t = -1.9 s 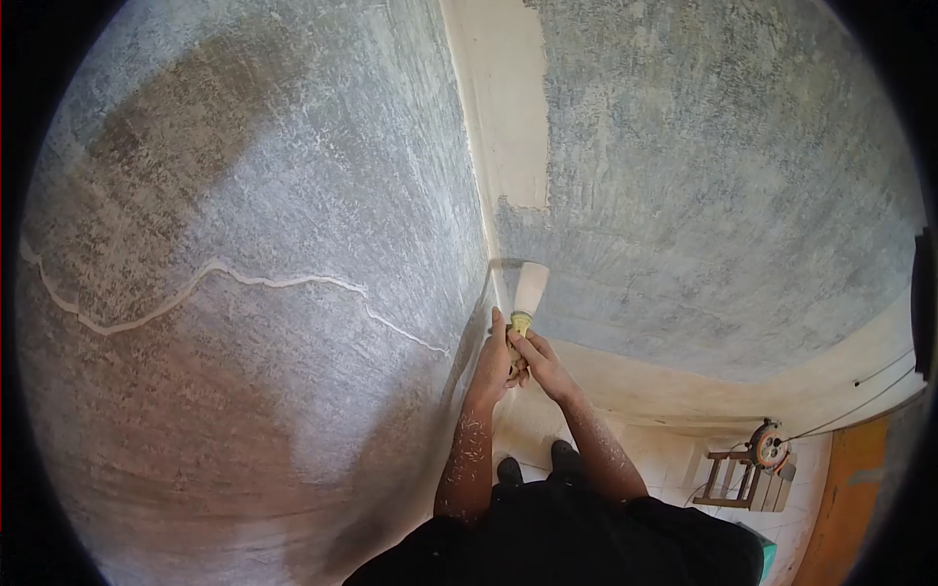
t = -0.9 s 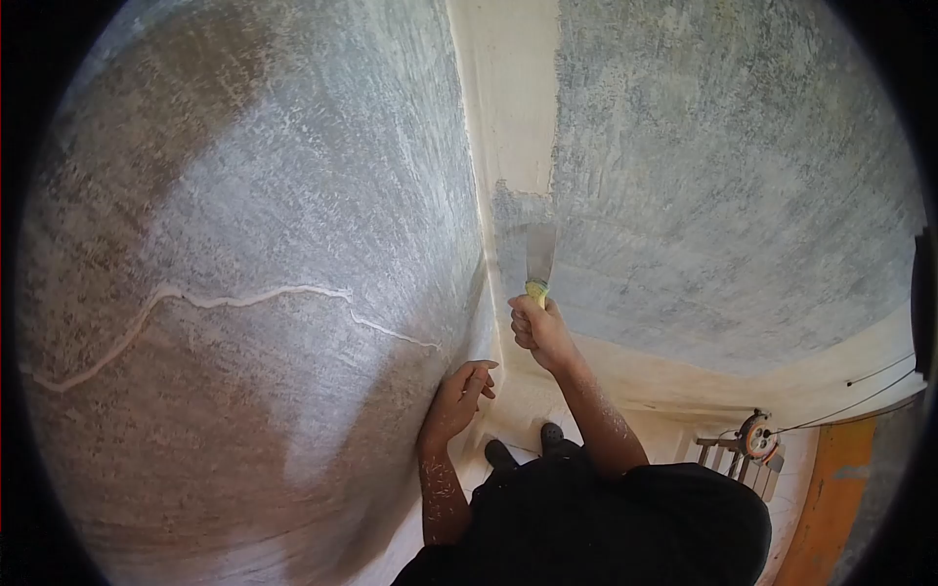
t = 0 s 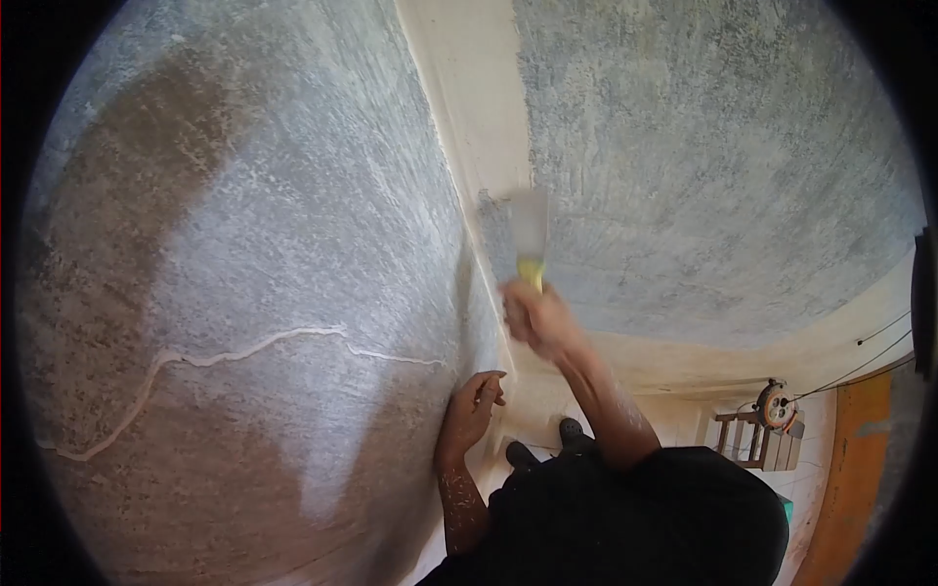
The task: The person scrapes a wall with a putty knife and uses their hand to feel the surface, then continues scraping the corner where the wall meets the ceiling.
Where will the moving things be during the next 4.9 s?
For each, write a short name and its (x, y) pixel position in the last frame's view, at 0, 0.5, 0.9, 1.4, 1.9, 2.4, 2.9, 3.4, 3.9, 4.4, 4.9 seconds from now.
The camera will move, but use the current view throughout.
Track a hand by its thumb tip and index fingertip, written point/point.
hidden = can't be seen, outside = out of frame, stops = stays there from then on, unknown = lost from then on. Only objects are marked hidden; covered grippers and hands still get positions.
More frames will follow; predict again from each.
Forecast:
putty knife with yellow-green handle: (531, 259) (528, 280) (534, 220) (508, 267) (511, 274) (500, 266) (487, 262) (495, 233) (487, 261) (495, 252) (500, 258)
right hand: (505, 286)/(525, 298) (494, 295)/(515, 310) (498, 248)/(523, 266) (479, 292)/(502, 306) (485, 299)/(506, 308) (475, 291)/(496, 304) (461, 289)/(477, 301) (467, 265)/(489, 278) (459, 289)/(479, 302) (469, 276)/(489, 291) (472, 282)/(495, 297)

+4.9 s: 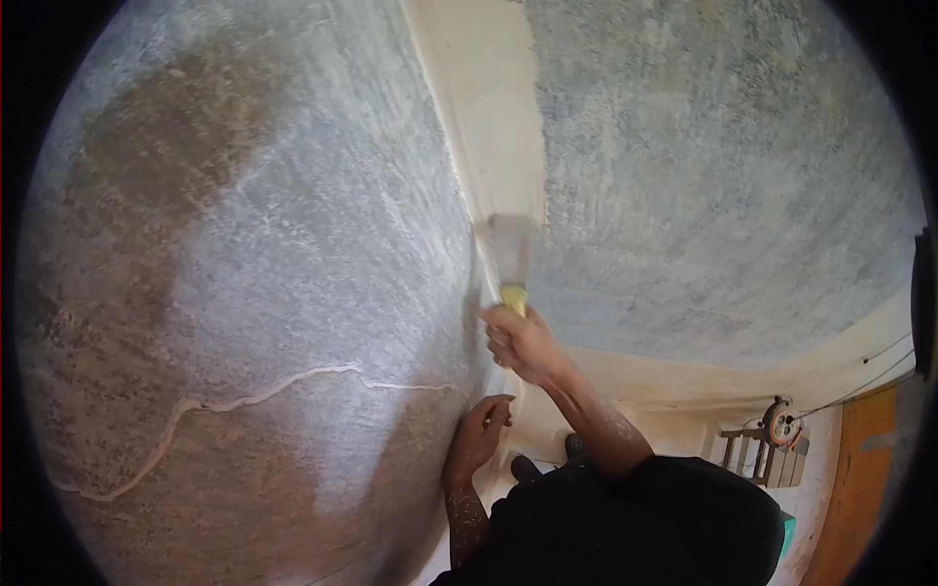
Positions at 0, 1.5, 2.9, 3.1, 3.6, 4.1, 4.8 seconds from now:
putty knife with yellow-green handle: (513, 286) (532, 277) (552, 293) (556, 301) (537, 298) stops
left hand: (506, 406)/(511, 401) (504, 406)/(512, 401) (505, 406)/(511, 402) (503, 407)/(512, 403) (503, 409)/(512, 404) (506, 410)/(513, 408) (503, 412)/(511, 424)
right hand: (485, 309)/(508, 324) (504, 308)/(521, 326) (568, 300)/(543, 337) (570, 302)/(549, 340) (548, 296)/(529, 332) (548, 293)/(533, 331) (554, 299)/(533, 337)

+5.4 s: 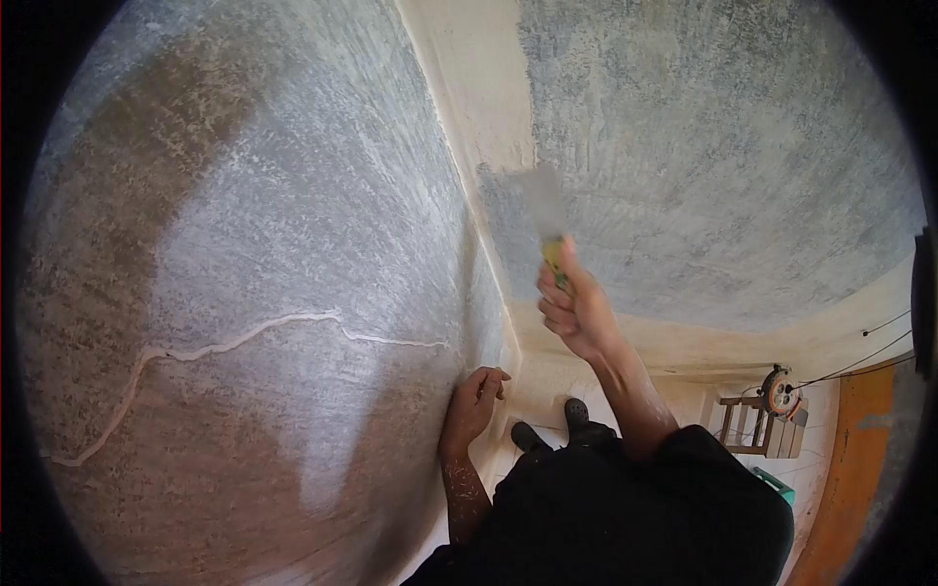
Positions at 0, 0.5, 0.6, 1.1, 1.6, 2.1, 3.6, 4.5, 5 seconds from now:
putty knife with yellow-green handle: (554, 237) (562, 238) (568, 240) (553, 245) (565, 250) (559, 245) (534, 230) (540, 209) (535, 241)
right hand: (571, 243)/(553, 285) (577, 240)/(559, 281) (574, 232)/(556, 274) (569, 245)/(546, 283) (558, 256)/(547, 264) (578, 247)/(551, 282) (552, 229)/(527, 269) (564, 208)/(534, 249) (556, 241)/(527, 275)

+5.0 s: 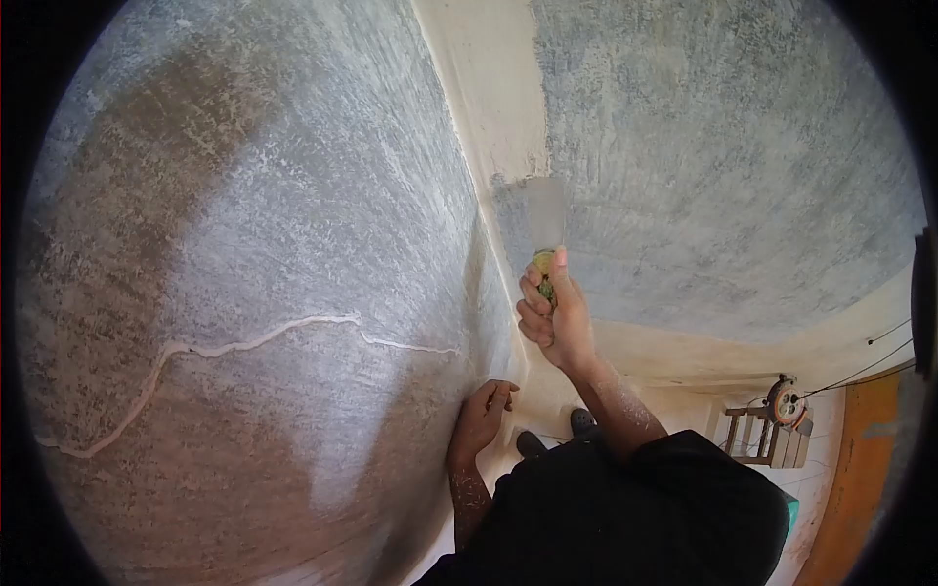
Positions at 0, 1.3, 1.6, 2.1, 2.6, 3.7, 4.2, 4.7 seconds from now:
putty knife with yellow-green handle: (547, 251) (557, 249) (556, 218) (526, 270) (510, 249) (521, 244) (525, 269) (535, 247)
left hand: (506, 387)/(515, 392) (506, 385)/(517, 391) (507, 386)/(517, 390) (534, 313)/(509, 280) (524, 277)/(505, 250) (530, 272)/(512, 245) (528, 283)/(512, 262) (536, 272)/(523, 250)
right hand: (568, 251)/(539, 284) (576, 257)/(547, 290) (583, 221)/(544, 257) (537, 272)/(499, 306) (699, 268)/(693, 263) (718, 259)/(717, 258) (716, 260)/(715, 258) (716, 270)/(714, 272)

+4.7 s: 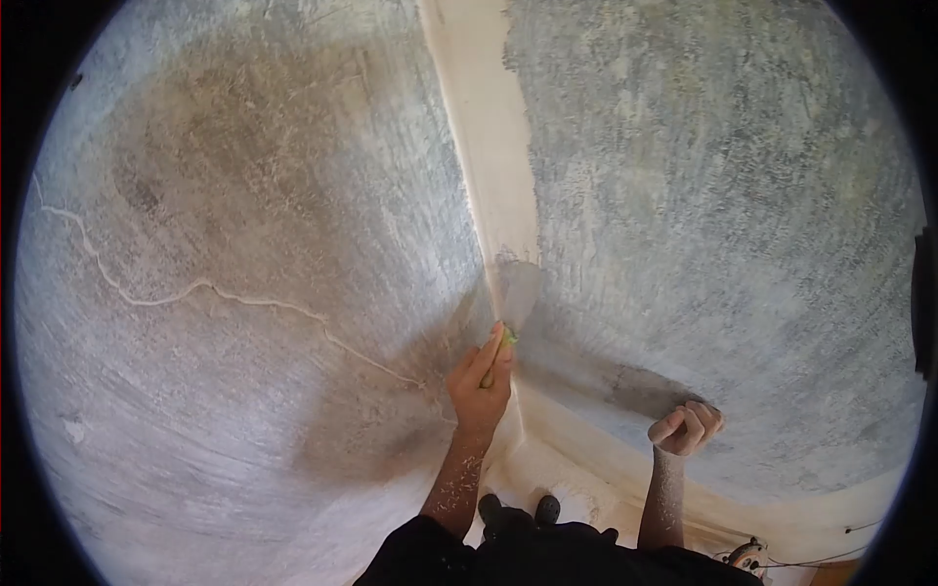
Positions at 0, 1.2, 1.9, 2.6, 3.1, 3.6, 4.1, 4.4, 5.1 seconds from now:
putty knife with yellow-green handle: (510, 328) (521, 294) (524, 353) (516, 319) (517, 342) (515, 339) (519, 345) (520, 320) (517, 345)
left hand: (504, 350)/(496, 327) (518, 322)/(505, 290) (522, 373)/(515, 349) (512, 344)/(502, 316) (512, 363)/(506, 336) (506, 355)/(501, 328) (510, 366)/(504, 343) (513, 342)/(506, 317) (510, 363)/(505, 338)

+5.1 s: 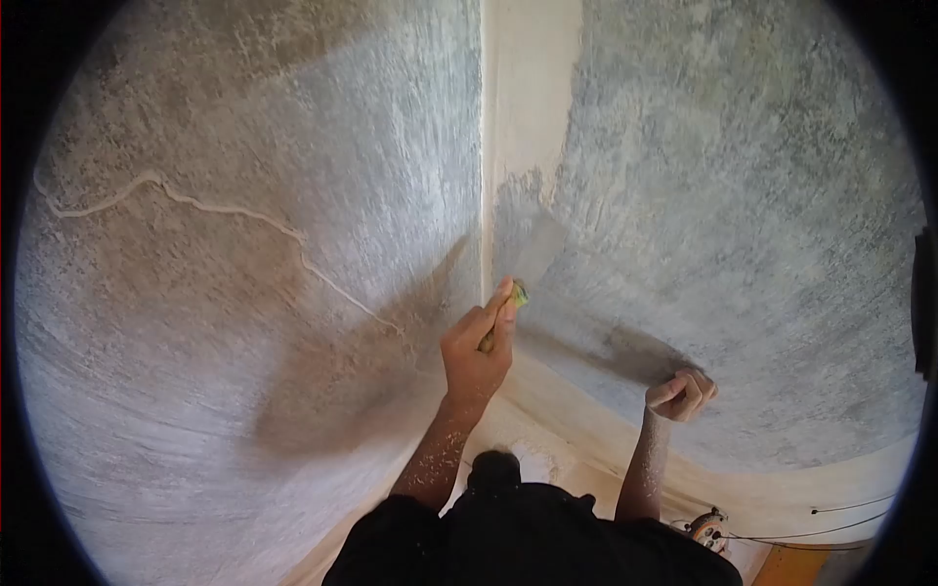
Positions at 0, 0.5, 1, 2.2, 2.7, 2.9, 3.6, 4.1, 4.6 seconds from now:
putty knife with yellow-green handle: (520, 286) (517, 280) (522, 279) (532, 265) (526, 248) (516, 272) (530, 253) (542, 269) (538, 262)
left hand: (510, 305)/(507, 277) (504, 302)/(503, 274) (511, 290)/(508, 260) (516, 296)/(512, 262) (511, 283)/(507, 247) (507, 296)/(502, 264) (522, 292)/(511, 253) (532, 307)/(525, 267) (536, 298)/(524, 260)

